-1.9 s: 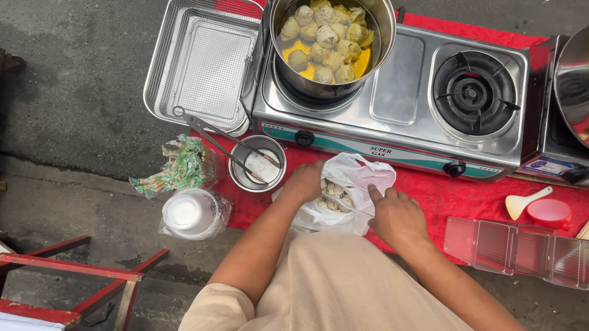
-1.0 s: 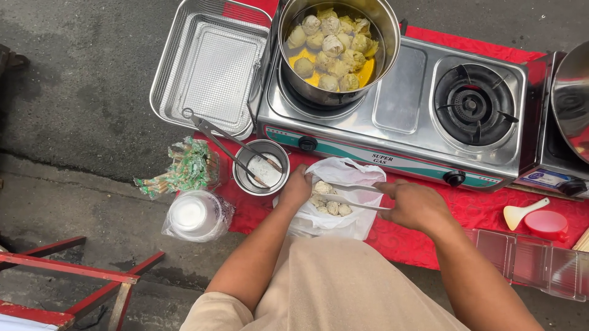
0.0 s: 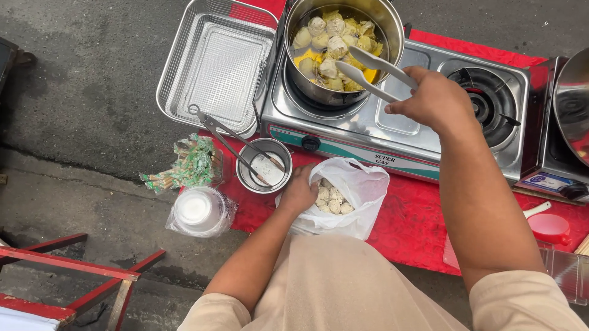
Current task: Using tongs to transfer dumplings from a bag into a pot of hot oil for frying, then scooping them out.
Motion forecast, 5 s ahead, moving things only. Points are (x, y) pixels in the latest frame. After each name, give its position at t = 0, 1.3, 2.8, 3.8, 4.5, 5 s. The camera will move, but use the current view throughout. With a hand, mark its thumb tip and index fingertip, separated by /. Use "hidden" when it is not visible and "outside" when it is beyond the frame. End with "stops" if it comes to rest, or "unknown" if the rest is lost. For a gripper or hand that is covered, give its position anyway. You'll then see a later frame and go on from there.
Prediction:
light gray plastic tongs: (382, 78) (360, 201) (394, 124) (356, 194) (406, 68) (418, 97)
pleated white dumpling: hidden (334, 184) (358, 67) stops
left hand: (313, 185)/(313, 163) (334, 158)/(329, 156) (324, 172)/(323, 167) stops
right hand: (389, 110)/(405, 74) (372, 224)/(379, 194) (399, 161)/(414, 137) (378, 189)/(361, 179) (422, 101)/(430, 66) (431, 130)/(442, 97)

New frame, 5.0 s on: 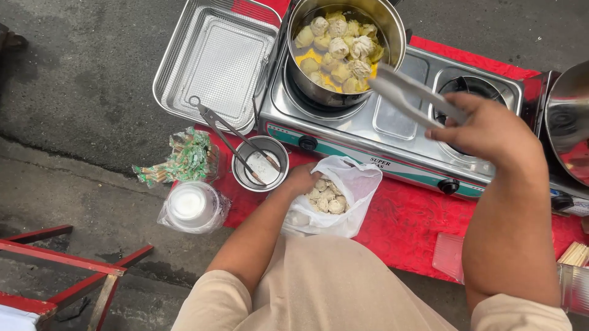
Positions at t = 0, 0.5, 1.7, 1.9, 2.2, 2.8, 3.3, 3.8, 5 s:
light gray plastic tongs: (419, 101) (366, 200) (376, 69) (386, 71) (378, 197) (355, 196) (400, 77) (379, 188) (389, 145)
pleated white dumpling: hidden (336, 186) (352, 51) (357, 65) stops
pleated white dumpling: hidden hidden hidden hidden hidden (333, 193) (376, 53) (378, 52) hidden
left hand: (320, 171)/(319, 165) (326, 169)/(319, 176) (324, 170)/(315, 175) (322, 170)/(314, 177) (325, 168)/(315, 178) (322, 166)/(314, 175) (324, 171)/(311, 179) stops
right hand: (431, 135)/(442, 103) (383, 224)/(388, 194) (378, 104)/(403, 75) (388, 111)/(411, 81) (406, 221)/(401, 188) (377, 209)/(372, 192) (409, 116)/(426, 84) (411, 210)/(402, 179) (404, 168)/(401, 139)

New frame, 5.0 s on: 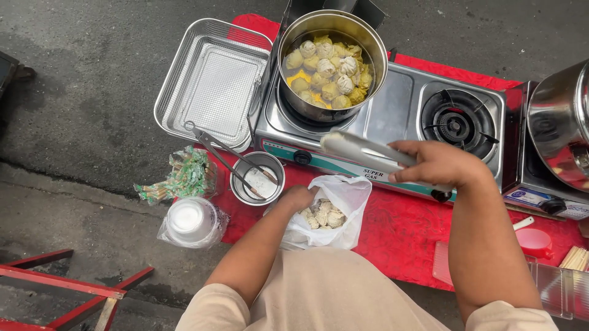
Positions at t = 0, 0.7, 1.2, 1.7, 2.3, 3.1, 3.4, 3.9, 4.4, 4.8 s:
light gray plastic tongs: (377, 156) (365, 179) (342, 215) (373, 112) (364, 188) (368, 220) (365, 216) (368, 104) (378, 178) (356, 216)
white plastic bag: (329, 212) (330, 213) (329, 215) (328, 214) (328, 215) (342, 213) (337, 213) (337, 216) (335, 213) (334, 213)
pleated white dumpling: (331, 143) (332, 103) (332, 103) hidden hidden hidden hidden hidden hidden hidden
pleated white dumpling: hidden hidden (335, 217) (337, 95) (342, 102) hidden hidden hidden hidden hidden
pleated white dumpling: hidden hidden hidden hidden hidden (340, 207) (339, 209) (337, 84) (321, 97) (321, 97)
left hand: (318, 186)/(306, 197) (319, 185)/(308, 193) (318, 186)/(309, 198) (319, 193)/(306, 194) (319, 191)/(303, 199) (340, 188)/(333, 189) (336, 187)/(329, 190) (338, 202)/(332, 190) (328, 191)/(326, 188) (327, 189)/(326, 188)
right hand: (392, 177)/(390, 150) (394, 207)/(388, 167) (368, 225)/(352, 202) (390, 141)/(396, 110) (396, 212)/(387, 175) (381, 241)/(386, 211) (387, 233)/(381, 210) (376, 134)/(390, 104) (402, 205)/(403, 172) (380, 237)/(375, 208)

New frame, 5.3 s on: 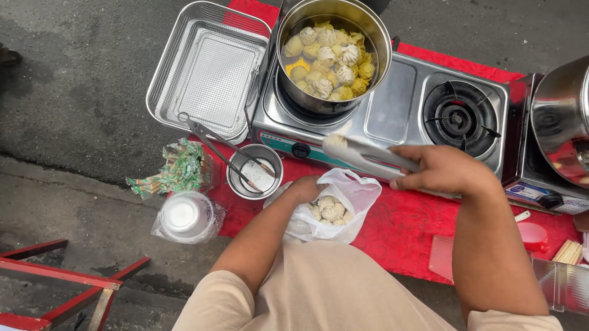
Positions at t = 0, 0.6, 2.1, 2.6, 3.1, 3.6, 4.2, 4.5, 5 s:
light gray plastic tongs: (382, 161) (386, 113) (361, 225) (382, 127) (374, 94) (354, 218) (358, 210) (373, 170) (332, 64)
pleated white dumpling: (335, 143) (332, 71) stops
pleated white dumpling: hidden hidden (335, 201) (348, 90) hidden hidden hidden hidden hidden
pleated white dumpling: hidden hidden hidden hidden hidden (322, 206) (317, 203) (329, 148) (295, 50)
left hand: (328, 183)/(325, 183) (330, 192)/(325, 186) (328, 171)/(318, 186) (336, 182)/(322, 191) (323, 197)/(318, 190) (324, 184)/(317, 186) (320, 181)/(315, 185) (324, 186)/(317, 185) (323, 188)/(319, 187)
right hand: (396, 186)/(392, 150) (391, 151)/(409, 114) (362, 248)/(372, 221) (388, 155)/(390, 134) (385, 137)/(401, 98) (373, 242)/(374, 213) (367, 225)/(363, 206) (391, 190)/(377, 167) (343, 92)/(355, 51)

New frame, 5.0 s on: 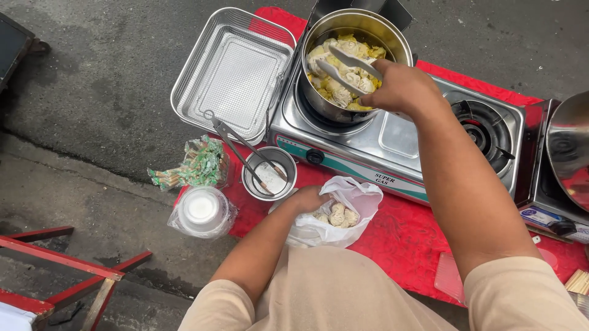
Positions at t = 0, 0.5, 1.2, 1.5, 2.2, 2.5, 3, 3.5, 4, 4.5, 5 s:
light gray plastic tongs: (354, 74) (375, 204) (362, 216) (361, 205) (430, 82) (380, 203) (366, 216) (371, 210) (399, 103) (382, 70) (382, 218)
pleated white dumpling: hidden hidden hidden (342, 211) (389, 72) stops
pleated white dumpling: hidden hidden hidden hidden hidden hidden hidden (348, 206) (361, 88) (321, 82) (321, 82)
right hand: (363, 101)/(377, 63) (403, 229)/(402, 203) (384, 214)/(368, 200) (398, 208)/(380, 191) (439, 115)/(454, 106) (411, 221)/(404, 197) (389, 233)/(384, 207) (392, 225)/(391, 207) (413, 132)/(419, 104) (401, 104)/(408, 68) (397, 238)/(398, 216)

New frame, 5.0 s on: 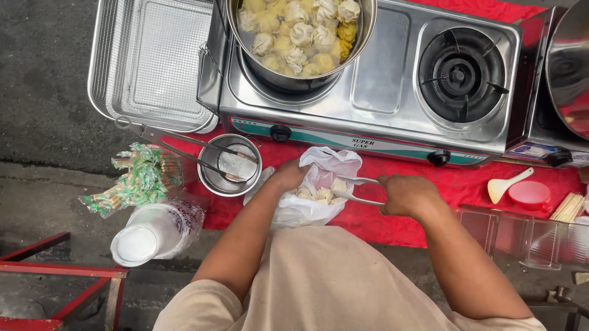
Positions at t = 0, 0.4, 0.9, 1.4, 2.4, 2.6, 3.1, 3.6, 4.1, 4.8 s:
light gray plastic tongs: (364, 190) (359, 194) (398, 105) (399, 73) (356, 187) (363, 182) outside outside (358, 205) (386, 191)
pleated white dumpling: (339, 186) (339, 187) (353, 80) (321, 59) stops
pleated white dumpling: hidden hidden hidden hidden hidden (335, 189) outside outside stops
pleated white dumpling: hidden hidden hidden hidden hidden hidden hidden hidden (328, 196) (343, 177)
left hand: (310, 164)/(305, 164) (312, 165)/(307, 164) (313, 163)/(311, 167) (313, 167)/(311, 169) (312, 164)/(308, 165) (311, 166)/(307, 166) (313, 165)/(310, 168) (314, 163)/(311, 172) (320, 206)/(306, 159) (302, 221)/(282, 189)
right hand: (380, 211)/(381, 184) (382, 212)/(378, 187) (417, 145)/(417, 101) (422, 118)/(432, 94) (381, 181)/(361, 174) (392, 181)/(371, 169) (409, 35)/outside (425, 26)/outside (387, 227)/(380, 196) (410, 220)/(402, 180)

